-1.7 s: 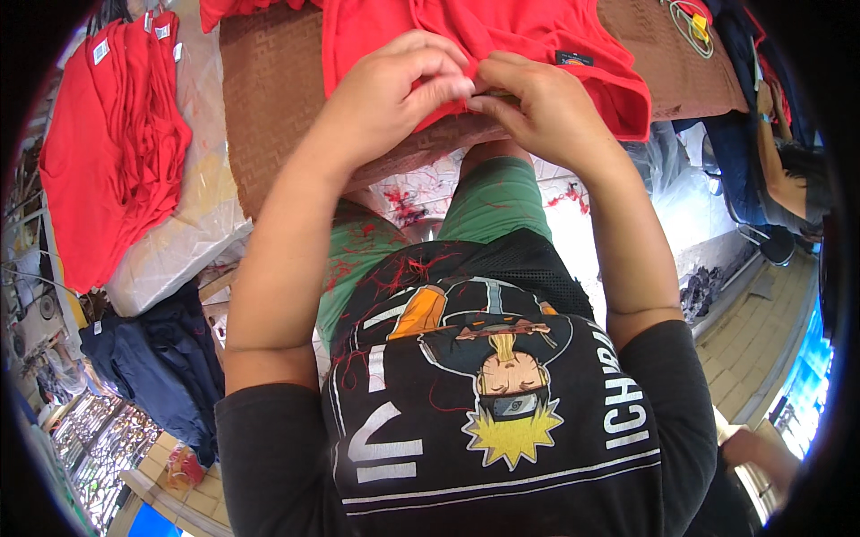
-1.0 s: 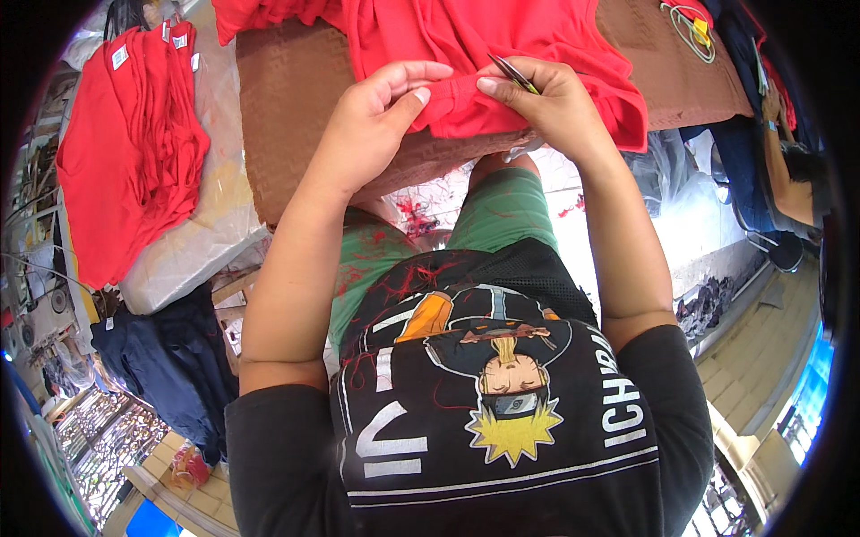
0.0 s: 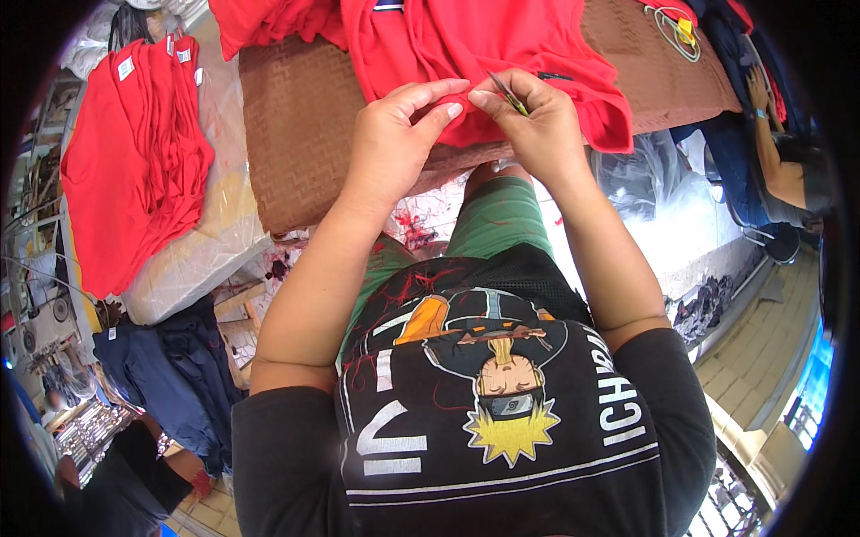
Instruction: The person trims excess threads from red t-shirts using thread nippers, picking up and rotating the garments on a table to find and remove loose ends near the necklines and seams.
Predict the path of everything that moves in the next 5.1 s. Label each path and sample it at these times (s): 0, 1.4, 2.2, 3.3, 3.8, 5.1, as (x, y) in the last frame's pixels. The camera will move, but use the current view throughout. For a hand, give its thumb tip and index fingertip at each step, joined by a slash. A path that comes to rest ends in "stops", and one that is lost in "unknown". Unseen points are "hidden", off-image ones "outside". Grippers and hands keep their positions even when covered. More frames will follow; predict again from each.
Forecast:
red t-shirt: (481, 40) (488, 42) (468, 63) (477, 28) (476, 34) (471, 75)
thread nippers: (511, 97) (504, 125) (556, 98) (529, 94) (526, 113) (504, 161)
left hand: (455, 107)/(456, 83) (463, 102)/(460, 105) (362, 175)/(375, 157) (433, 116)/(440, 88) (464, 117)/(455, 97) (419, 189)/(433, 157)
right hand: (473, 97)/(479, 94) (503, 134)/(501, 117) (536, 119)/(536, 83) (483, 94)/(483, 87) (477, 107)/(481, 91) (474, 176)/(470, 149)

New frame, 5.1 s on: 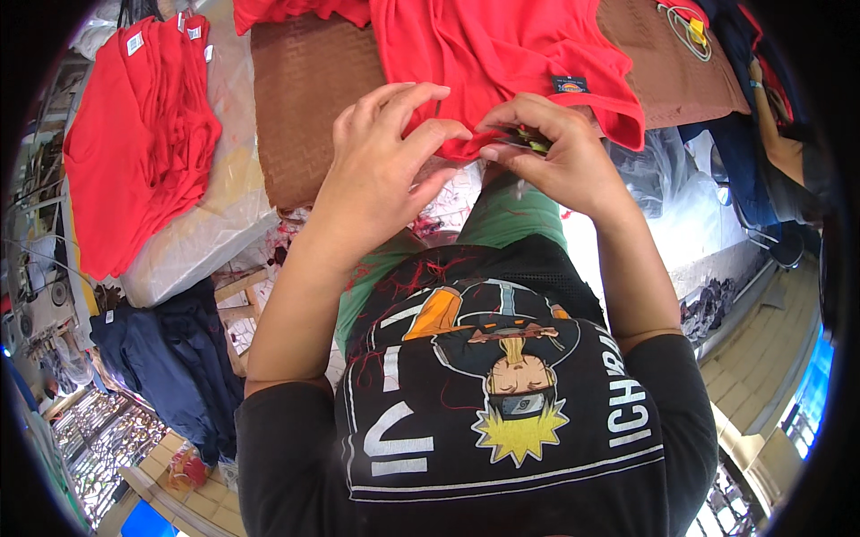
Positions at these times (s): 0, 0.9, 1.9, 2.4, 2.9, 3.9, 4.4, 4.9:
red t-shirt: (494, 51) (502, 56) (503, 47) (505, 37) (510, 35) (502, 36) (502, 76) (483, 62)
thread nippers: (524, 140) (482, 136) (516, 130) (516, 118) (533, 117) (530, 122) (624, 72) (569, 101)
left hand: (437, 163)/(454, 130) (417, 128)/(417, 132) (416, 102)/(413, 101) (464, 127)/(464, 106) (472, 112)/(465, 104) (483, 114)/(474, 103) (374, 89)/(371, 119) (440, 181)/(444, 163)
right hand: (493, 153)/(490, 125) (472, 150)/(473, 126) (484, 144)/(466, 116) (490, 126)/(469, 113) (508, 133)/(507, 106) (523, 137)/(522, 112) (615, 84)/(609, 58) (542, 131)/(540, 88)

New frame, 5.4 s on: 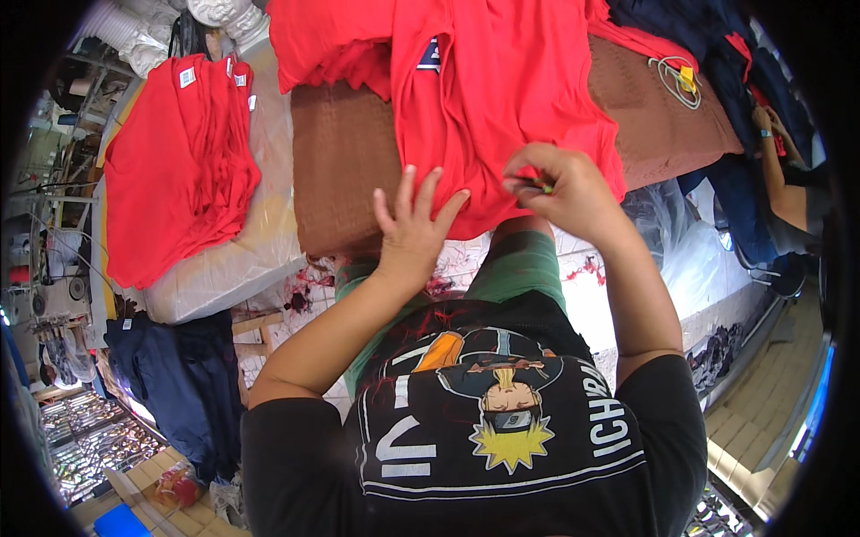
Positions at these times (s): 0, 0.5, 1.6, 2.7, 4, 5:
red t-shirt: (497, 94) (503, 57) (509, 88) (504, 77) (508, 122) (496, 128)
thread nippers: (535, 184) (588, 159) (606, 137) (550, 117) (536, 157) (536, 138)
left hand: (441, 228)/(461, 196) (420, 126)/(402, 91) (450, 157)/(452, 127) (424, 82)/(416, 63) (480, 135)/(459, 110) (456, 157)/(449, 146)
right hand: (513, 198)/(512, 175) (538, 135)/(542, 139) (565, 137)/(557, 135) (506, 117)/(515, 108) (519, 156)/(515, 139) (519, 143)/(526, 126)

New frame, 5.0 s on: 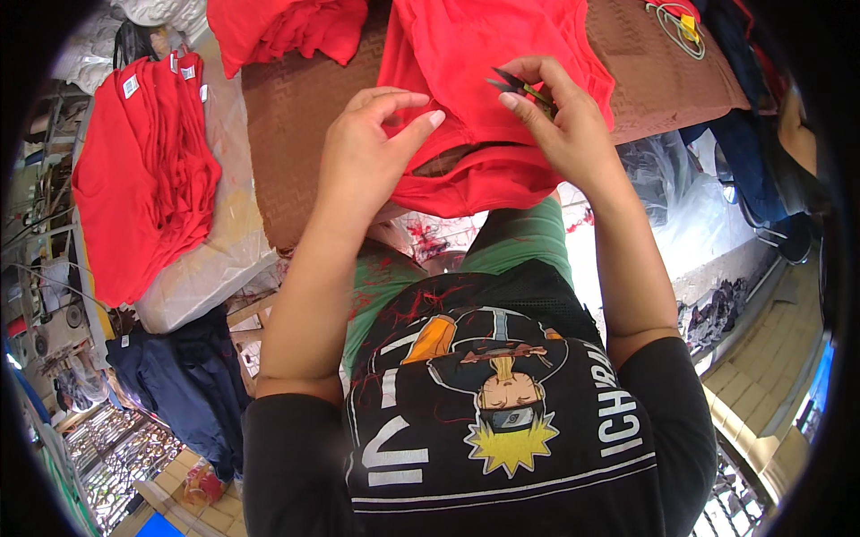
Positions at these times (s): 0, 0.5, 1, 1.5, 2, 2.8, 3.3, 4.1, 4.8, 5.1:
red t-shirt: (473, 81) (473, 62) (473, 85) (480, 86) (479, 82) (483, 78) (484, 78) (478, 79) (474, 75) (475, 84)
thread nippers: (524, 90) (456, 107) (540, 82) (516, 97) (513, 112) (496, 133) (498, 132) (500, 150) (556, 112) (524, 114)
left hand: (428, 119)/(418, 106) (430, 121)/(423, 111) (421, 184)/(434, 172) (433, 140)/(437, 129) (455, 137)/(439, 122) (448, 123)/(443, 126) (449, 121)/(449, 126) (427, 157)/(433, 134) (383, 108)/(391, 104) (404, 119)/(383, 109)
right hand: (503, 97)/(510, 77) (463, 115)/(460, 97) (520, 84)/(522, 64) (501, 100)/(504, 87) (501, 115)/(498, 100) (490, 136)/(486, 124) (491, 138)/(486, 122) (492, 157)/(491, 125) (506, 109)/(503, 110) (489, 112)/(480, 116)

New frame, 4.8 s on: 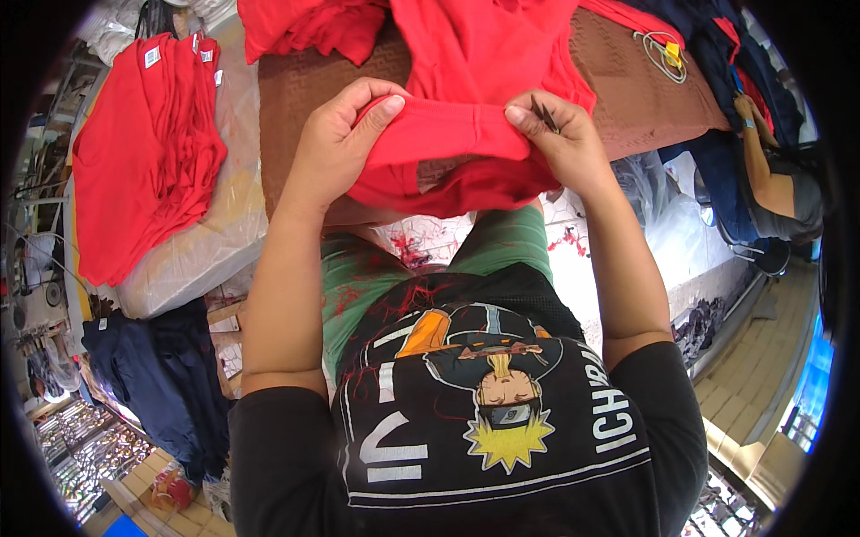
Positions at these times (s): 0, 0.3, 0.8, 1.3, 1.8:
red t-shirt: (477, 81) (476, 90) stops
thread nippers: (546, 117) (517, 120) (492, 132) (472, 138) (508, 123)
left hand: (395, 101)/(401, 100) (411, 115)/(393, 104) (448, 141)/(444, 133) (439, 131)/(439, 128) (427, 210)/(443, 209)
right hand: (502, 112)/(499, 115) (485, 116)/(477, 120) (489, 138)/(487, 114) (479, 147)/(474, 133) (503, 131)/(497, 116)

